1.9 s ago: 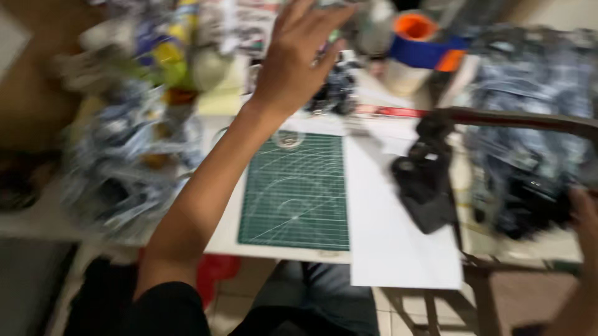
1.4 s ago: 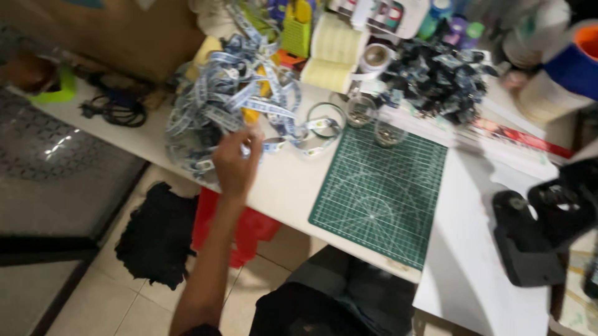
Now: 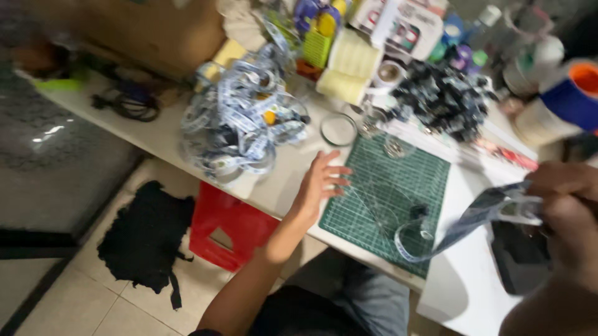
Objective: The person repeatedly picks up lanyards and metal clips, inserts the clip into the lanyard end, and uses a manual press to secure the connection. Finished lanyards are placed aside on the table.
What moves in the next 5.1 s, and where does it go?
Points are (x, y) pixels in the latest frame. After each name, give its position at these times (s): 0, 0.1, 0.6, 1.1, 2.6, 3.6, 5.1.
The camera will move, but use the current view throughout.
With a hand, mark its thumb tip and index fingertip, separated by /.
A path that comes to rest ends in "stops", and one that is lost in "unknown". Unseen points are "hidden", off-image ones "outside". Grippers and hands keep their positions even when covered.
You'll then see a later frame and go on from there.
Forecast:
blue printed lanyard with black clip: (462, 224) (471, 242) (518, 233) (419, 225) (345, 205) (358, 199) (359, 198)
left hand: (321, 155)/(340, 153) (345, 176)/(355, 168) (371, 191)/(386, 202) (319, 142)/(321, 132) (337, 184)/(339, 174) (352, 185)/(351, 176) (350, 189)/(350, 180)
right hand: (541, 192)/(526, 195) (547, 207)/(535, 215) outside/(591, 245) (510, 231)/(523, 243) (398, 129)/(397, 131) (374, 118)/(371, 115) (407, 132)/(408, 127)

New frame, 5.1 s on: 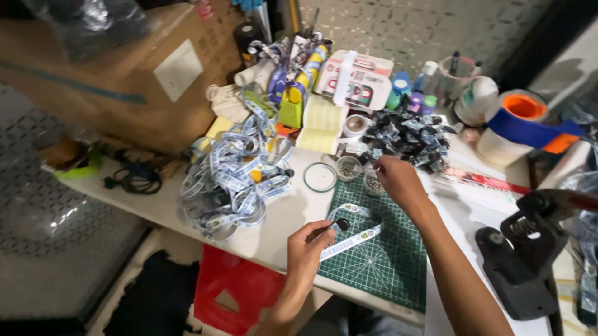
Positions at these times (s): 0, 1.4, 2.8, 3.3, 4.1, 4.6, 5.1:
blue printed lanyard with black clip: (344, 241) (331, 242) (333, 243) (332, 243) (335, 245) (335, 247) (308, 214)
left hand: (332, 233)/(332, 224) (375, 257)/(376, 251) (382, 258)/(381, 251) (384, 257)/(383, 252) (389, 267)/(390, 263) (330, 231)/(329, 222) (324, 234)/(323, 221)
right hand: (379, 173)/(379, 169) (386, 261)/(384, 255) (388, 264)/(387, 262) (390, 262)/(393, 249) (395, 273)/(395, 267) (374, 234)/(366, 221) (344, 165)/(344, 167)

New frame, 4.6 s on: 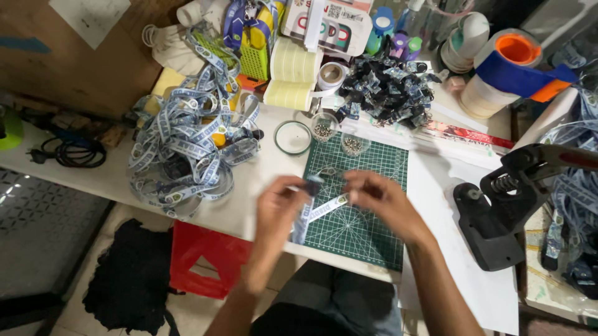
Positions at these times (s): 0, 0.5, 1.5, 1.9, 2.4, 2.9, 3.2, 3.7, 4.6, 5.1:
blue printed lanyard with black clip: (313, 211) (280, 180) (287, 189) (297, 193) (298, 194) (301, 194) (305, 192) (332, 213) (358, 210) (355, 210)
left hand: (307, 195)/(306, 185) (300, 200)/(298, 187) (333, 200)/(334, 190) (355, 208)/(352, 189) (360, 212)/(355, 193) (362, 217)/(360, 202) (361, 207)/(351, 178) (408, 220)/(414, 240) (466, 184)/(461, 186) (470, 195)/(465, 191)
right hand: (354, 195)/(346, 182) (321, 120)/(321, 121) (376, 184)/(372, 177) (369, 206)/(378, 181) (366, 210)/(381, 177) (366, 213)/(370, 191) (380, 209)/(375, 200) (448, 247)/(437, 230) (511, 183)/(504, 172) (495, 200)/(492, 191)

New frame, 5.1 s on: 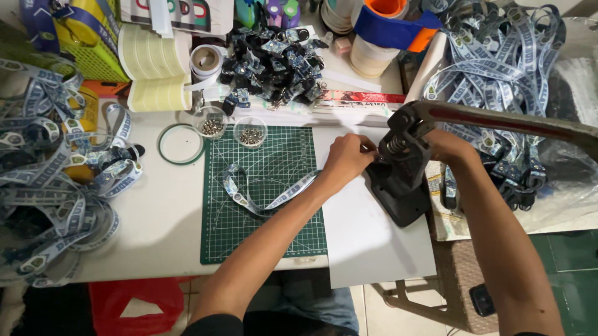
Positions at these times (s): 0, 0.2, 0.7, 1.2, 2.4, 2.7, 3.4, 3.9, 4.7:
blue printed lanyard with black clip: (274, 200) (274, 200) (270, 206) (273, 207) (274, 194) (274, 194) (274, 194) (257, 200) (270, 202)
manual press lever: (514, 119) (514, 119) (514, 119) (514, 119) (458, 160) (442, 158) (441, 138) (483, 108) (453, 101)
left hand: (376, 154)/(372, 151) (375, 153)/(374, 148) (379, 163)/(378, 152) (377, 165)/(378, 156) (431, 137)/(437, 119) (549, 259)/(551, 198) (394, 134)/(403, 114) (355, 163)/(360, 158) (313, 189)/(313, 183)
right hand: (400, 151)/(397, 143) (395, 150)/(391, 140) (400, 150)/(391, 139) (430, 126)/(423, 126) (463, 174)/(467, 190) (461, 202)/(461, 194) (460, 163)/(451, 144) (467, 112)/(461, 99) (525, 69)/(567, 39)

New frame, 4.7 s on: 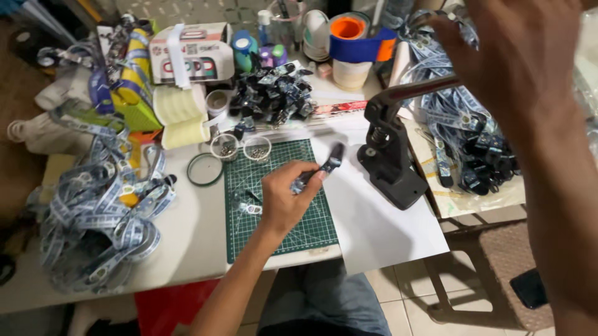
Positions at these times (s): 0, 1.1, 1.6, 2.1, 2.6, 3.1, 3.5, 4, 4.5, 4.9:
blue printed lanyard with black clip: (285, 189) (425, 209) (491, 81) hidden hidden hidden hidden hidden hidden hidden
blue printed lanyard with black clip: hidden hidden hidden hidden hidden (91, 239) (48, 226) (73, 201) (119, 156) (246, 235)
right hand: (442, 32)/(455, 3) (587, 261)/(576, 257) (528, 135)/(535, 137) (431, 161)/(438, 158) (353, 203)/(356, 202) (326, 199)/(324, 205) (321, 205)/(319, 210) (315, 207)/(313, 211) (302, 200)/(302, 199) (254, 146)/(255, 145)

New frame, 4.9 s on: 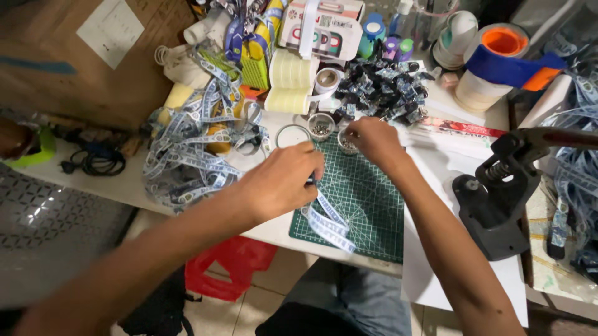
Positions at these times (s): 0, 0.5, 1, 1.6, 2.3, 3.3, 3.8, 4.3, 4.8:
blue printed lanyard with black clip: (327, 222) (324, 224) (326, 221) (336, 229) (341, 232) (344, 234) (347, 236) stops
left hand: (311, 187)/(313, 174) (308, 188)/(313, 164) (319, 183)/(321, 169) (342, 197)/(339, 184) (347, 204)/(344, 189) (352, 209)/(346, 192) (358, 213)/(351, 187) (354, 216)/(348, 192) (354, 218)/(350, 200)
right hand: (349, 136)/(349, 135) (352, 138)/(349, 139) (364, 134)/(363, 137) (373, 204)/(366, 201) (358, 207)/(355, 204) (360, 207)/(364, 202) (366, 215)/(365, 207) (366, 219)/(365, 213) (364, 221)/(366, 220)

